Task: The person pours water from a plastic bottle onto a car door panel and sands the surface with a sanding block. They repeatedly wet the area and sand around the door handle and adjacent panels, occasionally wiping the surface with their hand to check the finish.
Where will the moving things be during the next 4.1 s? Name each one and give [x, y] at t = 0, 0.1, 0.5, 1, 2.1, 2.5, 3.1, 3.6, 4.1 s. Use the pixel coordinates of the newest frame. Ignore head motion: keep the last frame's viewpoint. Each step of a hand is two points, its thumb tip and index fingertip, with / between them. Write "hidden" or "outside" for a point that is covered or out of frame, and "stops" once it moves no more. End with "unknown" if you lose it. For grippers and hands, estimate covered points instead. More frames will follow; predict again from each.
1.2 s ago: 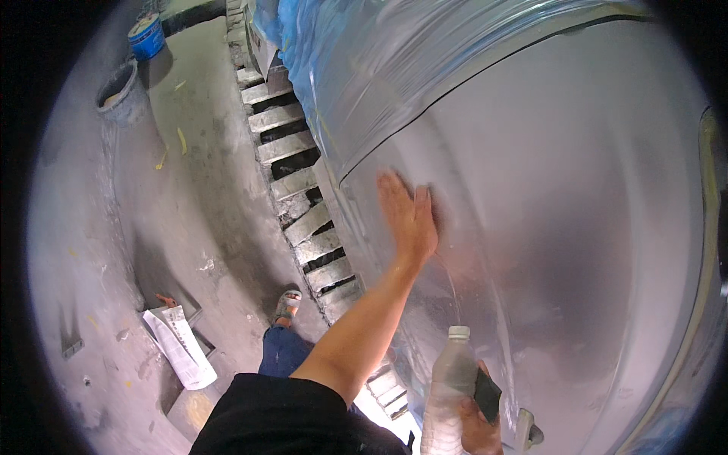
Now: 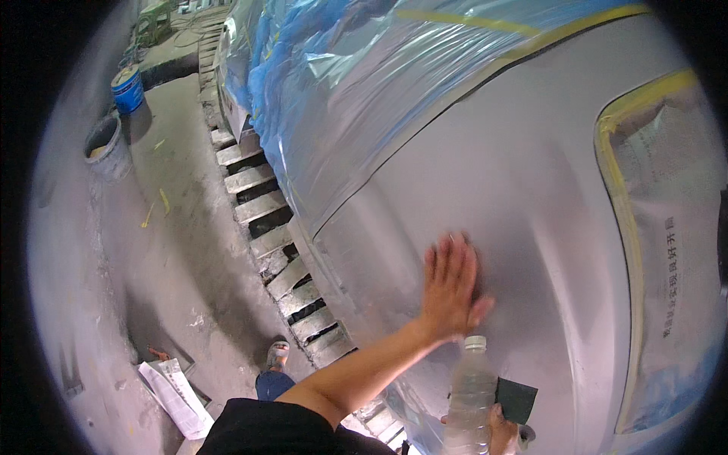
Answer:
clear plastic water bottle: [470, 404] [473, 407] [476, 418] outside outside outside [549, 447] outside outside
dark sandpaper sanding block: [515, 400] [517, 404] [513, 412] outside outside outside outside outside outside
left hand: [489, 292]/[463, 238] [496, 304]/[480, 247] [534, 256]/[533, 189] [536, 406]/[567, 388] [528, 422]/[561, 422] [533, 448]/[554, 449] [491, 320]/[538, 302] [446, 190]/[428, 126] [448, 382]/[480, 378]
right hand: [479, 397]/[474, 395] [477, 401]/[471, 400] [498, 416]/[489, 419] outside/[475, 454] outside outside outside/[557, 454] outside outside

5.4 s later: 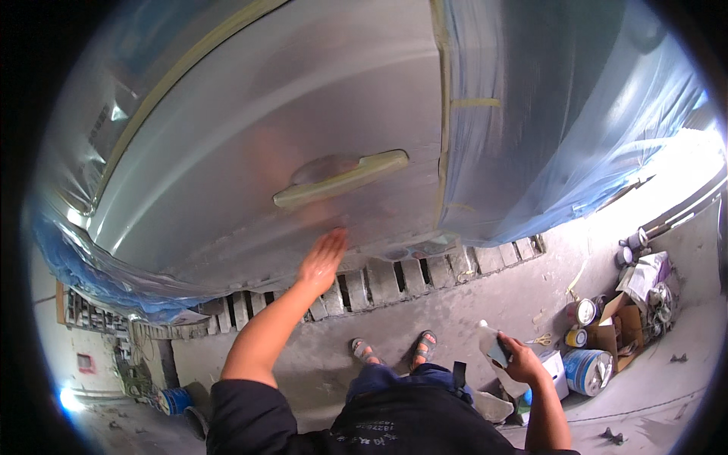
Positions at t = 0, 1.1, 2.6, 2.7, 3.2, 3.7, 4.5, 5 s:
clear plastic water bottle: [493, 346] [211, 345] [159, 407] [156, 406] [142, 389] [135, 364] [133, 346] [136, 341]
dark sandpaper sanding block: [502, 351] [219, 345] [164, 347] [157, 349] [150, 348] [155, 350] [160, 353] [159, 372]
left hand: [334, 263]/[344, 239] [243, 354]/[249, 348] [161, 402]/[159, 403] [158, 401]/[156, 402] [144, 388]/[142, 386] [137, 370]/[134, 362] [134, 352]/[132, 340] [135, 347]/[135, 333]
right hand: [499, 361]/[502, 333] [224, 353]/[209, 332] [163, 352]/[166, 346] [156, 354]/[159, 347] [149, 353]/[151, 342] [154, 355]/[153, 339] [157, 355]/[162, 351] [157, 374]/[161, 373]

